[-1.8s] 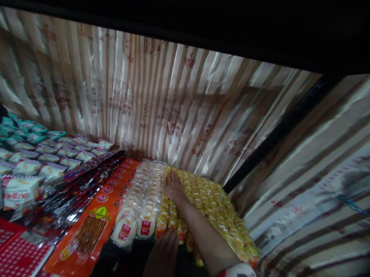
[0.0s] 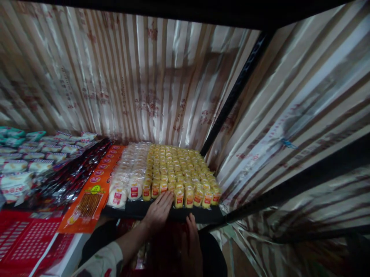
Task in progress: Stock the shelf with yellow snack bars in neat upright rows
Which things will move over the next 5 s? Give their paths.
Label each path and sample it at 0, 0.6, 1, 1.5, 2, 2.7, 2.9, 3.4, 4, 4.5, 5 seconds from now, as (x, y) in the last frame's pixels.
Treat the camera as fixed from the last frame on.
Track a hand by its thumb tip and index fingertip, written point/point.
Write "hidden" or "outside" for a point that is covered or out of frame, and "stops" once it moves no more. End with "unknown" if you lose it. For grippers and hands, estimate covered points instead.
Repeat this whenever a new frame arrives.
left hand: (168, 209)/(175, 200) (171, 209)/(175, 196) (171, 208)/(175, 196) (170, 206)/(176, 194) (169, 206)/(175, 193) (166, 208)/(173, 196) (166, 208)/(173, 196) (171, 216)/(177, 207) (175, 212)/(181, 204) stops
right hand: (185, 234)/(186, 219) (163, 169)/(167, 160) (156, 164)/(164, 157) (157, 159)/(163, 152) (157, 152)/(162, 147) (178, 211)/(176, 200) (180, 210)/(177, 197) (182, 214)/(178, 198) (186, 184)/(180, 176) (183, 175)/(179, 171) (180, 177)/(177, 174)

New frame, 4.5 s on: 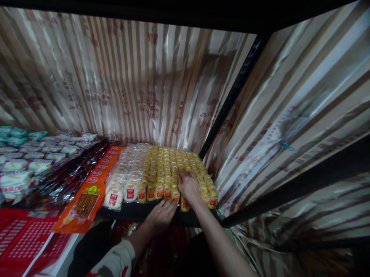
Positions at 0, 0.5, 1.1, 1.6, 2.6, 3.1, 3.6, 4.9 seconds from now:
yellow snack bar with red label: (185, 204) (185, 204) (185, 204) (185, 204) (185, 204) (185, 204) (185, 204) (186, 196)
right hand: (179, 177)/(176, 173) (177, 178)/(174, 176) (176, 171)/(174, 170) (170, 171)/(170, 165) (166, 167)/(168, 160) unknown

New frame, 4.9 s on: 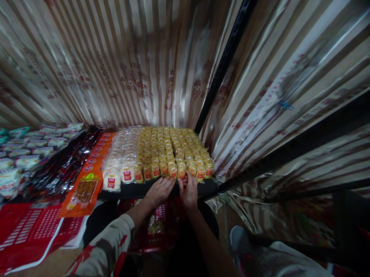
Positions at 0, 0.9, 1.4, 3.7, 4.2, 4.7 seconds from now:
left hand: (169, 188)/(175, 181) (180, 193)/(185, 184) (182, 194)/(186, 182) stops
right hand: (182, 178)/(185, 170) (189, 164)/(184, 159) (183, 153)/(178, 148) unknown

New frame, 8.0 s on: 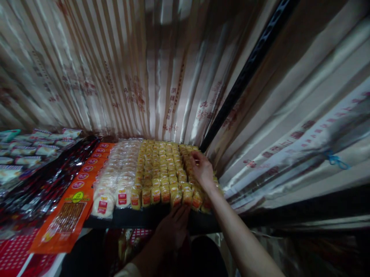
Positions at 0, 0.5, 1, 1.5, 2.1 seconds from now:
left hand: (188, 230)/(191, 212) (187, 229)/(191, 213) (187, 230)/(190, 218) (193, 222)/(197, 214) (193, 222)/(199, 210)
right hand: (192, 157)/(191, 153) (203, 213)/(202, 203) (200, 211)/(196, 201) (205, 213)/(199, 201) (199, 174)/(193, 169)

